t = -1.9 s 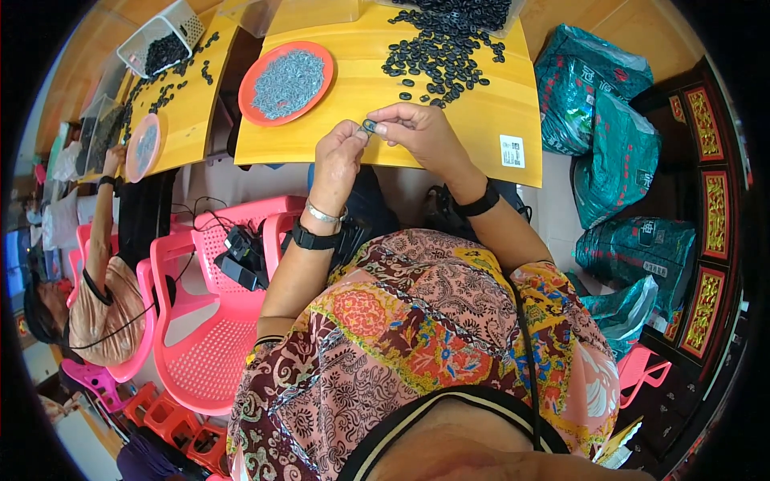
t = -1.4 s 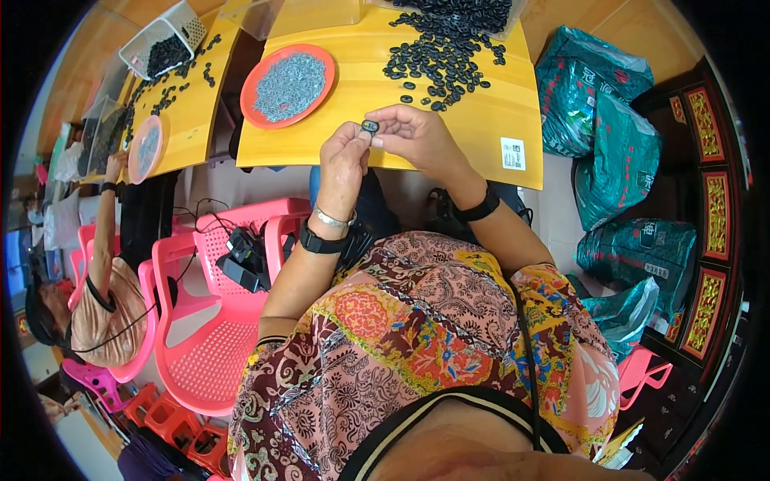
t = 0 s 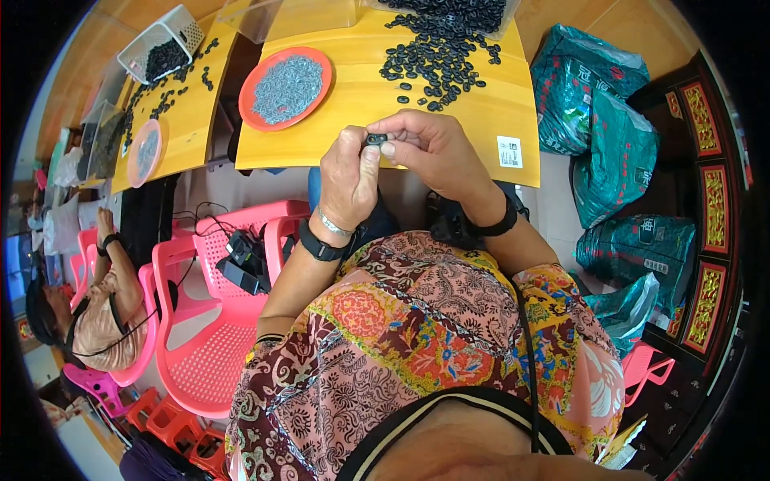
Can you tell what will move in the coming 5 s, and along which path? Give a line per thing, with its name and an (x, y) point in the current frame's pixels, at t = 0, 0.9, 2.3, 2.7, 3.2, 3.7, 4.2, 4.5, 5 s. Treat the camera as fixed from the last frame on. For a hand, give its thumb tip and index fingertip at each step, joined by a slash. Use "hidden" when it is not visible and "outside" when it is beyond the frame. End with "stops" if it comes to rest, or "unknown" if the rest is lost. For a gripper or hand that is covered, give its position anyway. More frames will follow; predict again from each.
black oval plastic piece: (375, 138) outside stops
left hand: (373, 147)/(369, 140) (337, 132)/(328, 124) (311, 144)/(302, 130) (350, 148)/(341, 134) (408, 145)/(406, 139) (376, 126)/(383, 127) (383, 107)/(391, 111) (386, 112)/(390, 119) (383, 113)/(389, 119)
right hand: (384, 151)/(370, 133) outside (438, 102)/(435, 90) (425, 70)/(421, 70) (391, 71)/(390, 73) (410, 64)/(412, 62) (386, 102)/(384, 100) (389, 109)/(387, 106) (388, 110)/(390, 109)

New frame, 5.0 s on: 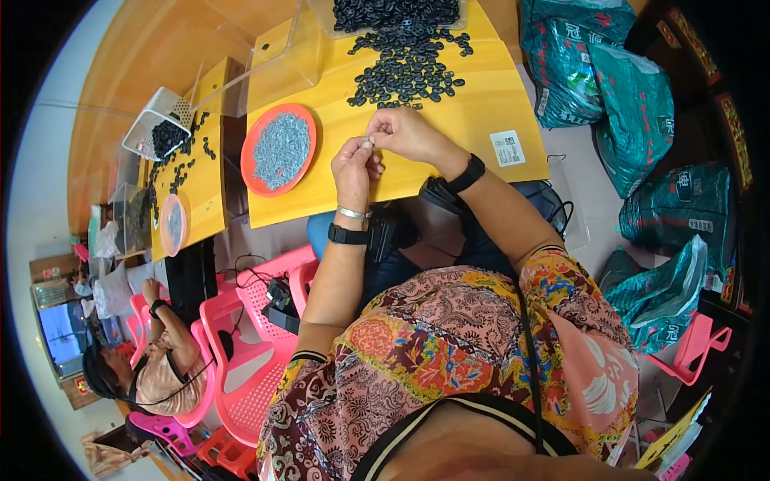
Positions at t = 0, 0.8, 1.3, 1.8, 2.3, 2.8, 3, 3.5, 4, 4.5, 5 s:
left hand: (367, 144)/(375, 148) (362, 144)/(371, 153) (359, 148)/(367, 156) (351, 144)/(360, 154) (346, 150)/(356, 153) (355, 149)/(361, 154) (359, 149)/(363, 154) (365, 145)/(369, 149) (369, 144)/(372, 153) (370, 143)/(370, 154) (370, 143)/(372, 147)
right hand: (372, 139)/(374, 137) (373, 144)/(373, 141) (368, 150)/(372, 145) (363, 153)/(366, 143) (362, 152)/(359, 155) (362, 146)/(360, 145) (364, 145)/(362, 144) (367, 142)/(366, 143) (372, 142)/(374, 143) (369, 138)/(376, 135) (389, 101)/(393, 99)

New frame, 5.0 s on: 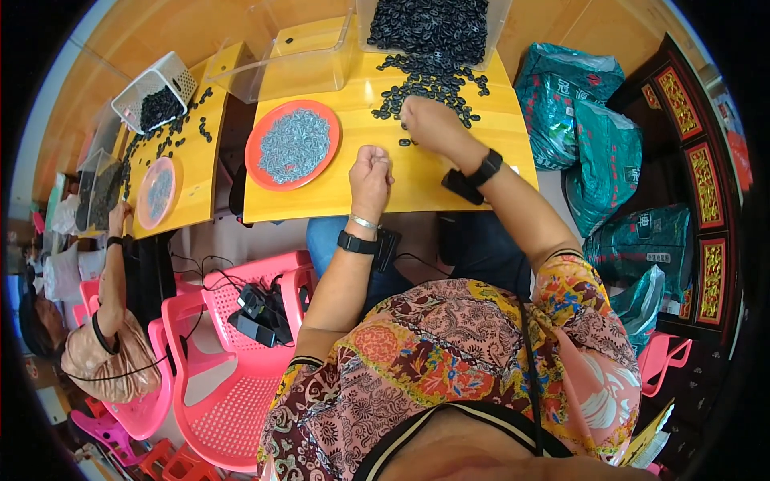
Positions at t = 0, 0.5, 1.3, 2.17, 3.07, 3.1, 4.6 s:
left hand: (383, 157)/(385, 160) (390, 161)/(393, 162) (396, 165)/(398, 166) (390, 165)/(393, 167) (390, 166)/(394, 168) (390, 166)/(393, 168) (384, 156)/(388, 162)
right hand: (407, 120)/(410, 119) (395, 99)/(390, 99) (378, 103)/(379, 104) (405, 116)/(402, 112) (408, 106)/(407, 107) (407, 107)/(407, 107) (386, 149)/(393, 151)

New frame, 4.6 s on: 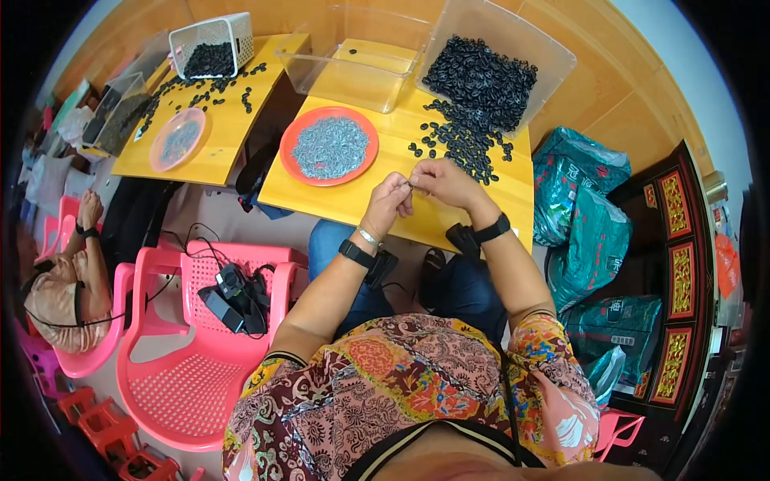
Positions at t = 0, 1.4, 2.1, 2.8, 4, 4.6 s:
black oval plastic piece: (408, 183) (413, 195) (409, 200) (407, 200) (404, 190) (398, 186)
black oval plastic piece: hidden hidden hidden hidden (430, 164) (412, 182)
left hand: (407, 185)/(409, 192) (412, 195)/(411, 200) (408, 201)/(408, 205) (406, 202)/(406, 205) (403, 192)/(404, 196) (393, 184)/(398, 189)
right hand: (411, 179)/(416, 183) (441, 124)/(440, 124) (444, 132)/(439, 123) (427, 156)/(423, 155) (430, 168)/(428, 164) (416, 186)/(412, 178)

